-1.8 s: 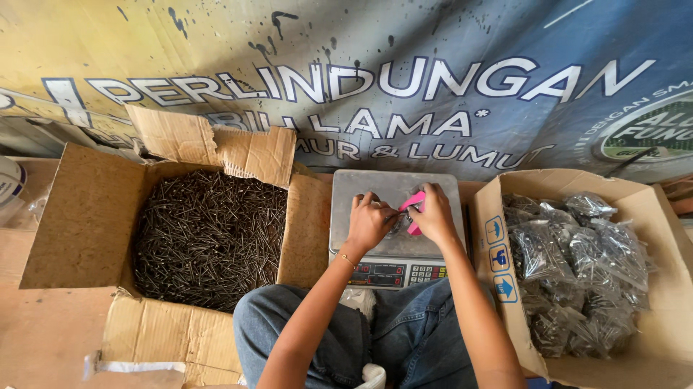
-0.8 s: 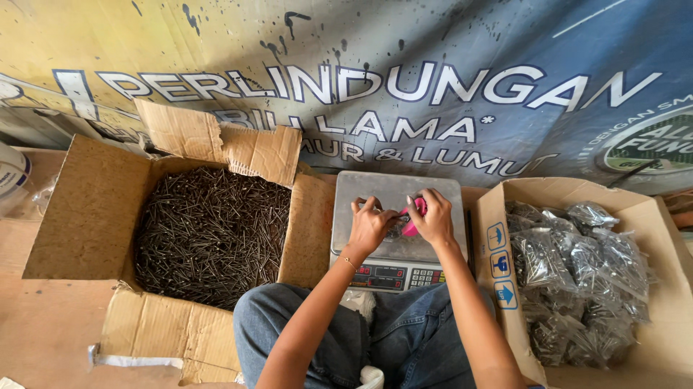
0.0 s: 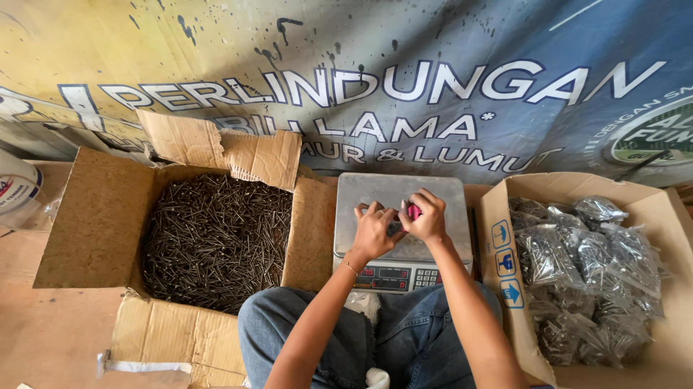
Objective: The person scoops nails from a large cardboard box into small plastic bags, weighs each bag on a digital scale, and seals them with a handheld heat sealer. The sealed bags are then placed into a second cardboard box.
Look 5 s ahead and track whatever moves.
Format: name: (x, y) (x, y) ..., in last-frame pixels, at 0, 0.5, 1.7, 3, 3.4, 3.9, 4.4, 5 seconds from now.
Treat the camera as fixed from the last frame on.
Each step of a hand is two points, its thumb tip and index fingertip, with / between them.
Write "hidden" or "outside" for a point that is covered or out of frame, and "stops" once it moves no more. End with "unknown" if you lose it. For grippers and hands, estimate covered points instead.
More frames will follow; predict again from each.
pink stapler-style sealer: (413, 212) (415, 209) (360, 325) stops
full plastic bag of nails: (394, 226) (394, 225) (390, 217) (391, 218) (403, 252) (531, 294) (633, 366) (625, 365)
left hand: (403, 236)/(396, 219) (406, 237)/(395, 209) (385, 217)/(377, 209) (388, 228)/(371, 220) (399, 262)/(395, 261) (543, 307)/(526, 301) (641, 366)/(615, 352) (633, 366)/(607, 350)
right hand: (403, 202)/(411, 209) (414, 203)/(422, 196) (386, 237)/(409, 220) (390, 232)/(416, 228) (405, 264)/(418, 253) (528, 301)/(544, 286) (633, 375)/(660, 371) (630, 367)/(626, 368)

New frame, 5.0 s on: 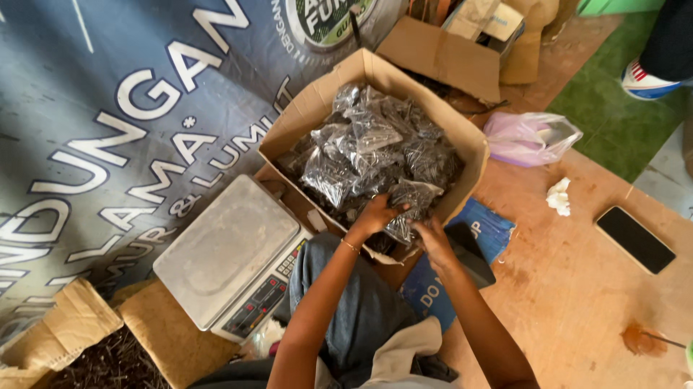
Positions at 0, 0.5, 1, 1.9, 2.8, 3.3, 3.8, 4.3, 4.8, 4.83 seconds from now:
full plastic bag of nails: (409, 210) (406, 200) (384, 222) hidden hidden hidden hidden hidden hidden hidden
left hand: (411, 208)/(401, 206) (399, 216)/(392, 199) (383, 234)/(378, 214) (263, 349)/(255, 340) (272, 356)/(252, 351) (271, 357)/(261, 352) (272, 357)/(265, 353) (266, 359)/(260, 360) (264, 355)/(265, 360) (262, 354)/(264, 359)
right hand: (403, 215)/(414, 209) (406, 229)/(417, 196) (385, 233)/(391, 211) (257, 339)/(261, 333) (253, 351)/(245, 344) (262, 344)/(250, 339) (258, 341)/(243, 339) (255, 354)/(250, 343) (247, 355)/(239, 341) (244, 352)/(238, 337)

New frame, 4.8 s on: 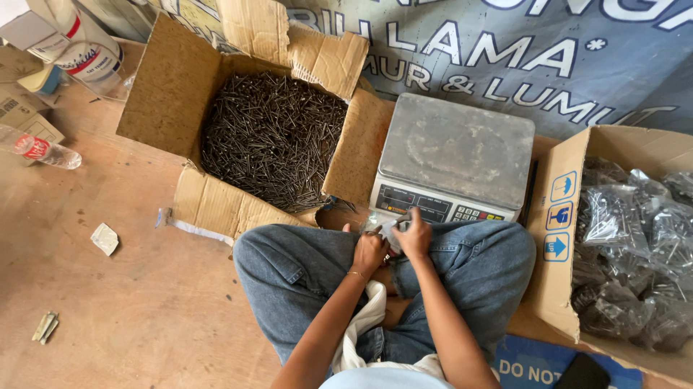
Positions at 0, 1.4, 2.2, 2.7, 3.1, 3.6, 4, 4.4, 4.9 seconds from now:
small clear plastic bag: (394, 231) (431, 181) (406, 201) (408, 209) (410, 210) (399, 213) (405, 207) (394, 213) (309, 181)
left hand: (389, 239)/(382, 241) (379, 183)/(352, 181) (394, 194)/(401, 194) (391, 196)/(392, 188) (398, 196)/(401, 195) (390, 186)/(394, 193) (403, 222)/(388, 185) (383, 221)/(359, 185) (297, 187)/(308, 188)
right hand: (396, 225)/(408, 214) (457, 187)/(448, 199) (426, 200)/(423, 206) (417, 208)/(426, 198) (413, 212)/(437, 199) (422, 208)/(419, 203) (413, 222)/(433, 199) (393, 219)/(415, 205) (337, 188)/(313, 175)

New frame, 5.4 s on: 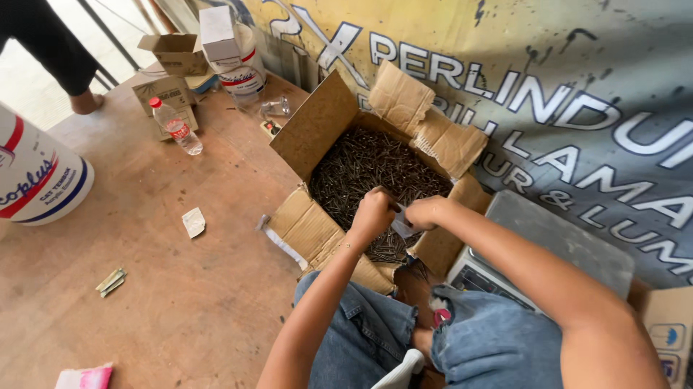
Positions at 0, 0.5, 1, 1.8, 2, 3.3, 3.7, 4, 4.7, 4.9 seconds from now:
small clear plastic bag: (402, 221) (372, 194) (359, 190) (371, 205) (375, 205) (390, 206) (383, 203) (373, 204) (374, 214) (373, 214)
left hand: (393, 212)/(398, 208) (363, 199)/(370, 193) (356, 197)/(354, 188) (364, 211)/(368, 199) (371, 212)/(372, 199) (391, 213)/(388, 202) (386, 211)/(384, 197) (369, 209)/(371, 195) (370, 219)/(373, 202) (368, 219)/(372, 203)
right hand: (417, 230)/(417, 227) (383, 195)/(378, 194) (356, 241)/(353, 221) (362, 220)/(374, 213) (392, 229)/(390, 222) (393, 206)/(390, 200) (397, 195)/(390, 190) (376, 247)/(382, 225) (363, 232)/(375, 224) (375, 241)/(378, 234)

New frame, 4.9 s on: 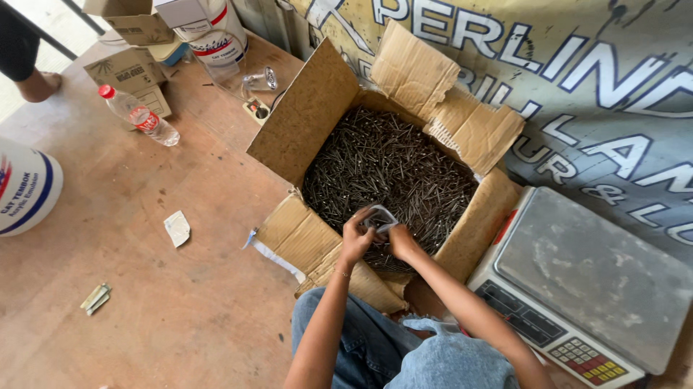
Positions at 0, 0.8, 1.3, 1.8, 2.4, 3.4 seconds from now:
right hand: (381, 247)/(385, 238) (385, 213)/(380, 208) (386, 212)/(381, 208) (395, 215)/(396, 201) (377, 202)/(368, 174) (403, 221)/(398, 209)

